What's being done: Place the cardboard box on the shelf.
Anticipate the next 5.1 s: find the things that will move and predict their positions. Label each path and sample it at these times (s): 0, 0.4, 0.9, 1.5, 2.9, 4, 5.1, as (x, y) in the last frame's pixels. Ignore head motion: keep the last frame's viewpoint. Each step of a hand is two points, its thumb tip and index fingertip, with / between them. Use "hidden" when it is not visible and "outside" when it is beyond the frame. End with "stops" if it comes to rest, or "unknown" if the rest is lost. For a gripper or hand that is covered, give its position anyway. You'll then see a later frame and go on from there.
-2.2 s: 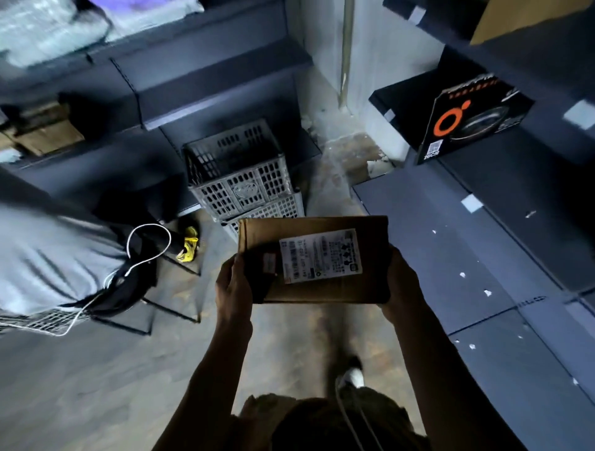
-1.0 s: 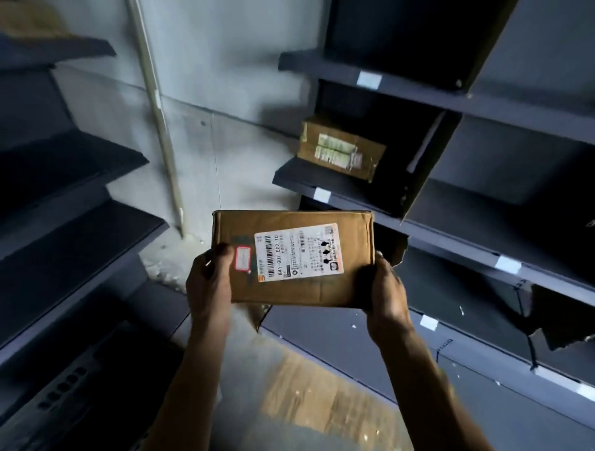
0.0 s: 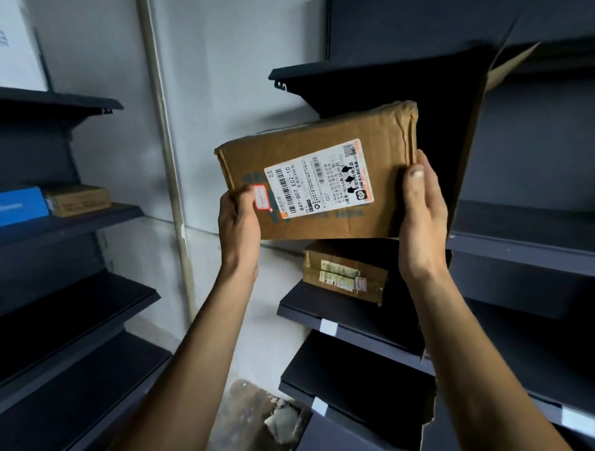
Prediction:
flat cardboard box with white label: (321, 177) (329, 151) (353, 176) (352, 173) hidden hidden hidden
left hand: (246, 190)/(251, 188) (282, 153)/(281, 158) (318, 180)/(315, 175) (319, 187)/(320, 181) unknown
right hand: (414, 167)/(419, 150) (364, 151)/(391, 139) (384, 196)/(401, 186) (380, 198)/(393, 194) unknown

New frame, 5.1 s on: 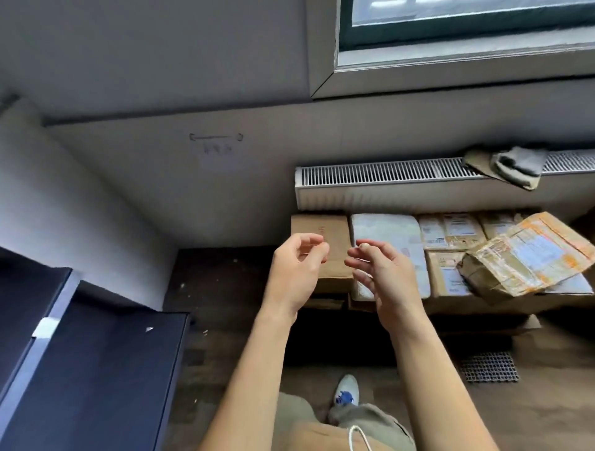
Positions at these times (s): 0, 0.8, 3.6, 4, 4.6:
large cardboard box with red print: (323, 244) (320, 251) hidden (60, 217) (78, 227)
left hand: (323, 243)/(325, 239) (307, 240)/(297, 241) unknown
right hand: (364, 246)/(356, 242) (342, 243)/(350, 243) unknown

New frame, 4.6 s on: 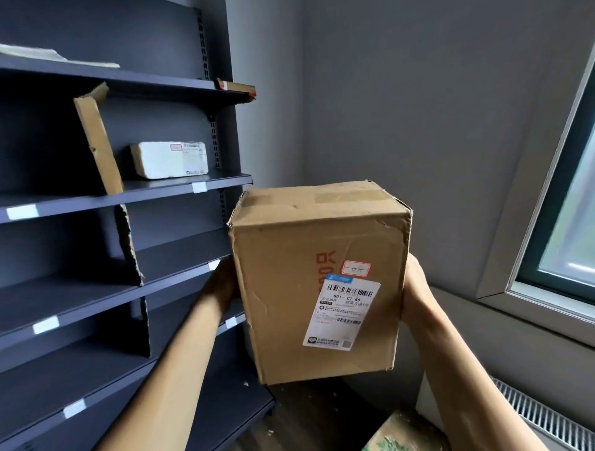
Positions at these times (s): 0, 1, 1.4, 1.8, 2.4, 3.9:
large cardboard box with red print: (321, 282) (246, 279) (254, 278) (277, 275) (156, 361) hidden
left hand: (246, 261)/(251, 272) (185, 248)/(190, 236) (198, 243)/(196, 243) (230, 246)/(219, 254) (10, 373)/outside unknown
right hand: (378, 250)/(370, 259) (318, 223)/(292, 247) (258, 248)/(294, 220) (296, 227)/(302, 223) (186, 327)/(232, 250) unknown

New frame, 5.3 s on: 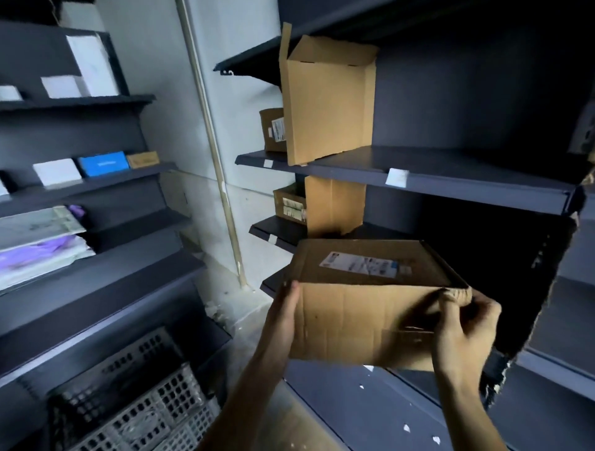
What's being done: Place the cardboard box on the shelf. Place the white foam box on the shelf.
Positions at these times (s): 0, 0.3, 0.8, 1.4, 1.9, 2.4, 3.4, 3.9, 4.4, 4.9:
large cardboard box with red print: (372, 302) (374, 264) (383, 232) (377, 228) (376, 228) (378, 226) hidden hidden hidden hidden
left hand: (295, 283)/(292, 297) (318, 237)/(317, 251) (350, 223)/(347, 226) (350, 209)/(348, 220) (351, 212)/(349, 222) (372, 230)/(361, 233) unknown
right hand: (447, 293)/(457, 288) (441, 261)/(450, 258) (434, 234)/(439, 240) (425, 228)/(434, 233) (423, 228)/(430, 234) (426, 252)/(434, 250) unknown

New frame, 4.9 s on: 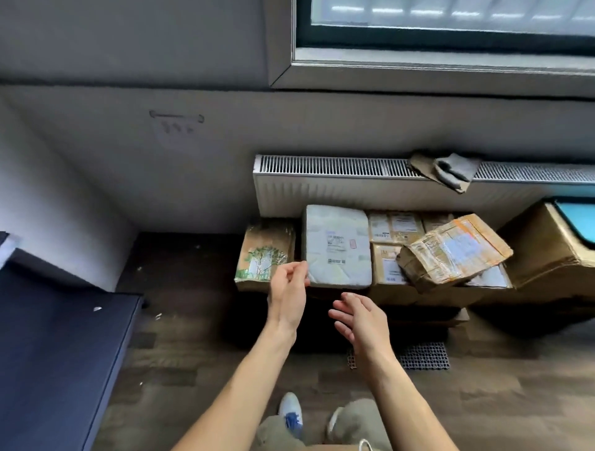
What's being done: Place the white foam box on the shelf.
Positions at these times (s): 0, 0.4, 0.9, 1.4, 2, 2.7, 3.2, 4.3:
white foam box with yellowish tape: (337, 245) (337, 245) (337, 245) (335, 241) (332, 244) (273, 219) outside hidden
left hand: (306, 260)/(309, 266) (312, 232)/(315, 237) (311, 256)/(296, 266) (322, 245)/(306, 250) (319, 251)/(302, 252) (266, 223)/(238, 237) outside unknown
right hand: (346, 296)/(339, 295) (345, 259)/(338, 261) (352, 286)/(350, 293) (342, 282)/(340, 285) (346, 284)/(342, 284) (310, 250)/(306, 256) (49, 121)/(59, 112) unknown

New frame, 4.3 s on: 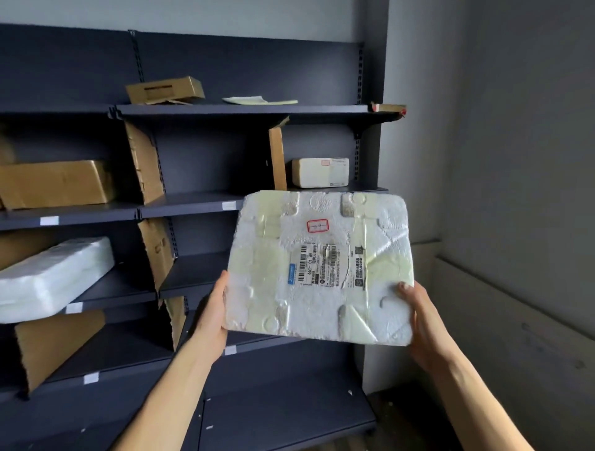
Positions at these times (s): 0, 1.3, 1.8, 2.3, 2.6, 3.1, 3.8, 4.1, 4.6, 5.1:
white foam box with yellowish tape: (320, 266) outside outside outside outside outside outside outside outside outside
left hand: (228, 272)/(244, 276) outside outside outside outside outside outside outside outside outside
right hand: (396, 284)/(377, 279) (218, 423)/(204, 435) (19, 447)/(41, 445) outside outside outside outside outside outside outside

